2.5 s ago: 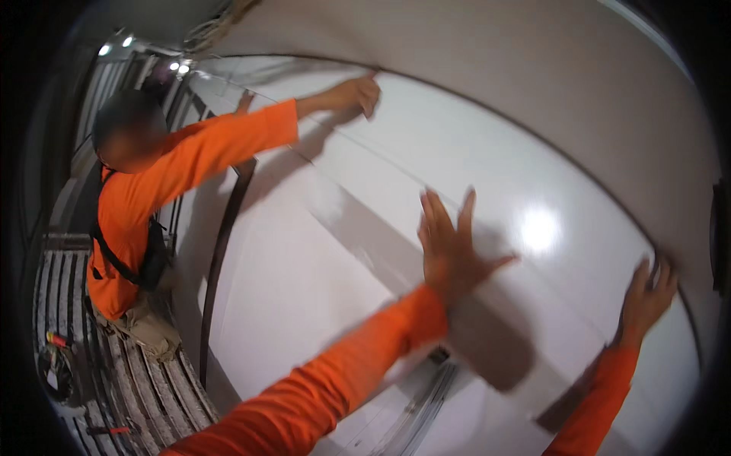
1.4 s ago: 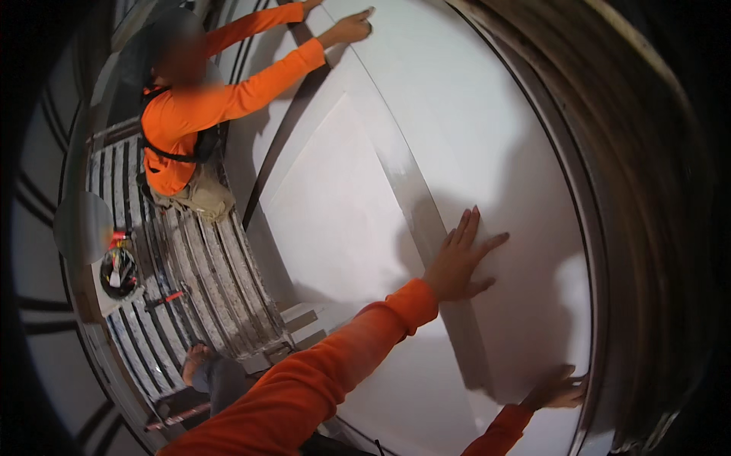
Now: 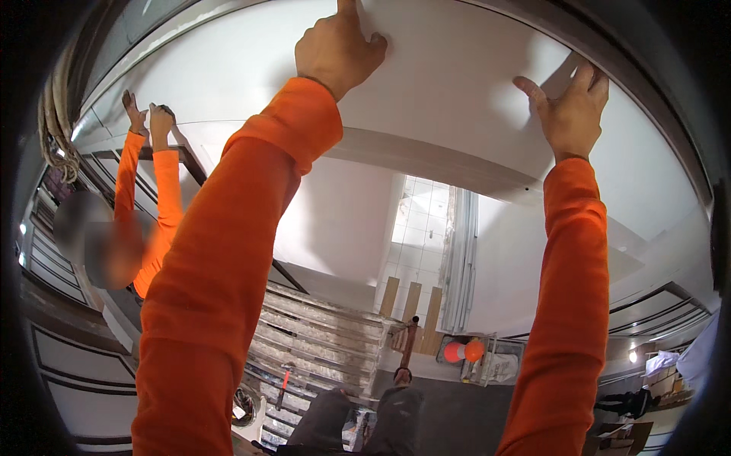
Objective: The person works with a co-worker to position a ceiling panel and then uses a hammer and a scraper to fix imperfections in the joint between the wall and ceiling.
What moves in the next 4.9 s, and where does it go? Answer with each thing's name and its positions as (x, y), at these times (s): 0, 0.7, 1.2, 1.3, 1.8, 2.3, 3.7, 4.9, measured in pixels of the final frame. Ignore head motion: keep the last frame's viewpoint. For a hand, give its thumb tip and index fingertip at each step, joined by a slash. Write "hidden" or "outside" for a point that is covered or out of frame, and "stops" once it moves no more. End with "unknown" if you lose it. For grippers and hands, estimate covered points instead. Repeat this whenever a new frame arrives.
long white panel with green back: (280, 63) (305, 69) (307, 77) (309, 85) (374, 111) (413, 103) (385, 91) (341, 70)
left hand: (390, 33)/(382, 18) (406, 75)/(383, 8) (382, 101)/(353, 34) (383, 110)/(350, 41) (387, 100)/(355, 70) (377, 100)/(348, 47) (391, 116)/(346, 72) (387, 57)/(375, 76)
right hand: (521, 79)/(582, 63) (531, 99)/(578, 71) (568, 166)/(618, 182) (569, 166)/(616, 181) (577, 161)/(616, 166) (559, 94)/(573, 92) (580, 174)/(595, 194) (598, 181)/(583, 186)

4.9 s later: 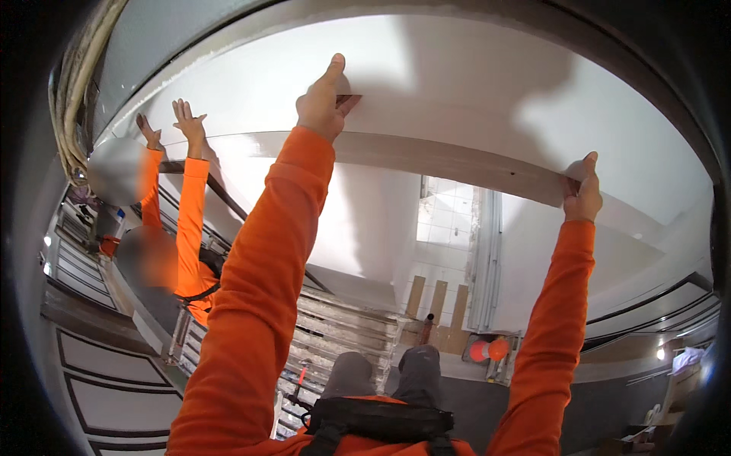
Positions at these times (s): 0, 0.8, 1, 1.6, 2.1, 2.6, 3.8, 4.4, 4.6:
long white panel with green back: (303, 80) (358, 69) (364, 69) (340, 69) (352, 62) (336, 51) (365, 50) (306, 74) (274, 82)
left hand: (340, 60)/(340, 78) (385, 405)/(365, 385) (379, 415)/(359, 393) (369, 412)/(355, 388) (387, 410)/(368, 388) (383, 406)/(368, 394) (367, 412)/(353, 404) (290, 165)/(308, 163) (251, 103)/(295, 109)
right hand: (595, 154)/(582, 162) (620, 159)/(603, 161) (612, 156)/(595, 157) (605, 154)/(590, 165) (597, 161)/(596, 162) (613, 150)/(597, 156) (579, 131)/(580, 136) (474, 40)/outside (471, 40)/outside

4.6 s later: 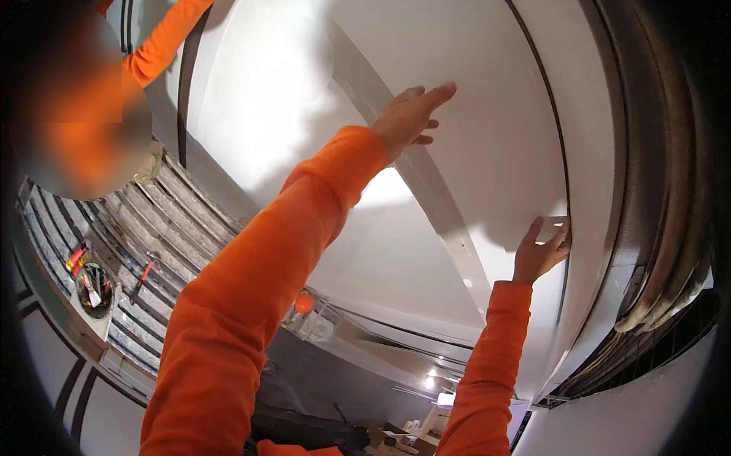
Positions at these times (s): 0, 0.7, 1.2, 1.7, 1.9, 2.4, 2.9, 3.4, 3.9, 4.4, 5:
long white panel with green back: (445, 57) (437, 58) (401, 38) (395, 58) (392, 72) (342, 89) (300, 156) (245, 212) (203, 215) (193, 213) (190, 219)
left hand: (450, 86)/(428, 96) (493, 89)/(447, 79) (476, 56)/(423, 85) (436, 97)/(420, 79) (414, 96)/(408, 88) (379, 145)/(375, 127) (299, 229)/(293, 202) (263, 286)/(262, 274) (255, 273)/(251, 275) (226, 247)/(221, 247) (216, 246)/(212, 248)
right hand: (542, 220)/(567, 217) (540, 240)/(552, 237) (527, 240)/(555, 248) (532, 281)/(500, 257) (527, 265)/(512, 244) (474, 291)/(473, 276) (415, 338)/(412, 326) (362, 350)/(357, 345) (306, 317)/(298, 314) (272, 375)/(281, 354) (272, 373)/(283, 353)

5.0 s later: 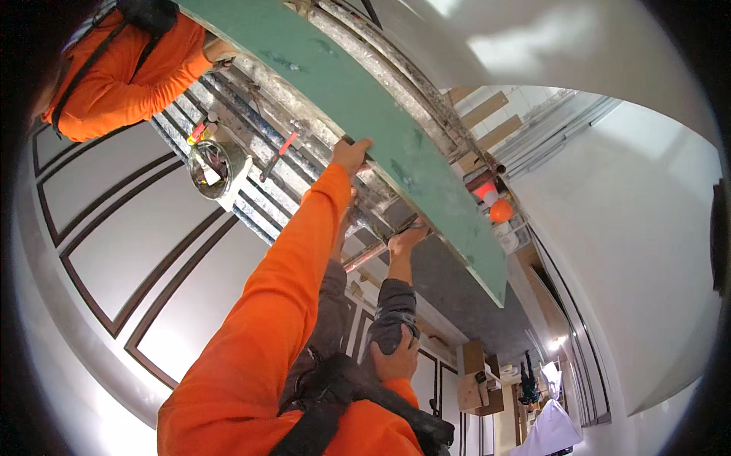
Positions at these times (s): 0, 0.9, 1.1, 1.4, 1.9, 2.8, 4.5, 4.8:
long white panel with green back: (337, 91) (392, 83) (443, 54) stops
red-handled claw hammer: (283, 149) (283, 149) (283, 149) (283, 149) (283, 149) (283, 149) (314, 323) (312, 270)
scraper with yellow and black handle: (208, 170) (208, 170) (208, 170) (208, 170) (208, 170) (207, 228) (229, 232) hidden
left hand: (370, 139)/(365, 139) (356, 180)/(359, 162) (306, 221)/(307, 215) (271, 274)/(273, 270) (232, 194)/(227, 188) (212, 220)/(207, 216) (220, 253)/(260, 223) unknown
right hand: (377, 345)/(408, 326) (337, 329)/(354, 313) (339, 331)/(352, 319) (356, 329)/(372, 320) (311, 309)/(339, 293) (303, 237)/(315, 232) (292, 311)/(288, 312) (289, 269)/(287, 264)

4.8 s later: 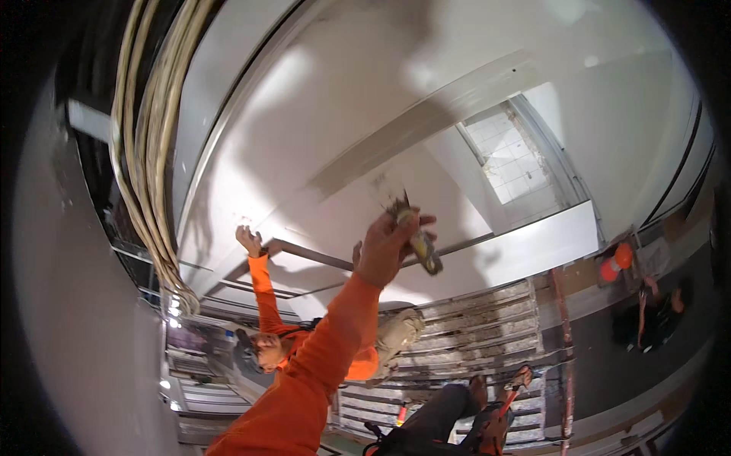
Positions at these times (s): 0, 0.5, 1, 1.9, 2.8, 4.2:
red-handled claw hammer: (509, 399) (505, 377) (498, 378) (506, 305) (406, 180) (425, 184)
scraper with yellow and black handle: (408, 226) (372, 59) (373, 61) (352, 79) (342, 69) (360, 62)
left hand: (408, 214)/(416, 208) (376, 50)/(378, 42) (380, 56)/(381, 45) (352, 70)/(358, 64) (343, 48)/(354, 40) (352, 35)/(371, 39)
right hand: (496, 411)/(495, 412) (495, 380)/(489, 378) (488, 379)/(484, 377) (497, 316)/(491, 311) (378, 189)/(365, 192) (403, 186)/(391, 187)

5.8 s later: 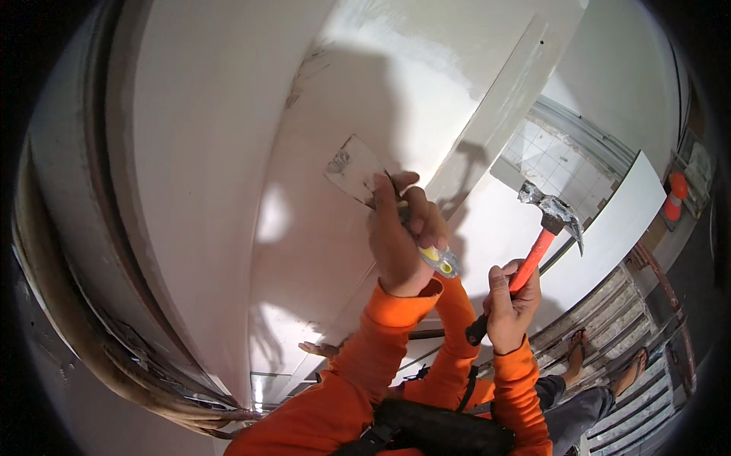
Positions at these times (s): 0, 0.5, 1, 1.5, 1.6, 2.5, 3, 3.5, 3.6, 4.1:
red-handled claw hammer: (533, 256) (543, 253) (462, 223) (442, 236) (460, 258) (469, 266) (480, 293) (483, 297) (409, 239) (420, 220)
scraper with yellow and black handle: (392, 205) (349, 129) (337, 125) (331, 135) (335, 133) (329, 130) (323, 127) (325, 131) (318, 130) (316, 138)
left hand: (375, 177)/(415, 180) (316, 108)/(334, 92) (304, 101)/(320, 82) (294, 105)/(314, 87) (300, 104)/(315, 89) (305, 102)/(311, 89) (302, 100)/(306, 86) (300, 100)/(304, 89) (296, 97)/(302, 88) (296, 101)/(298, 91)
right hand: (497, 272)/(506, 274) (514, 272)/(517, 276) (445, 242)/(434, 247) (422, 250)/(411, 252) (426, 254)/(413, 253) (426, 258)/(423, 262) (416, 254)/(414, 264) (420, 253)/(412, 265) (405, 245)/(402, 260) (412, 241)/(406, 242)

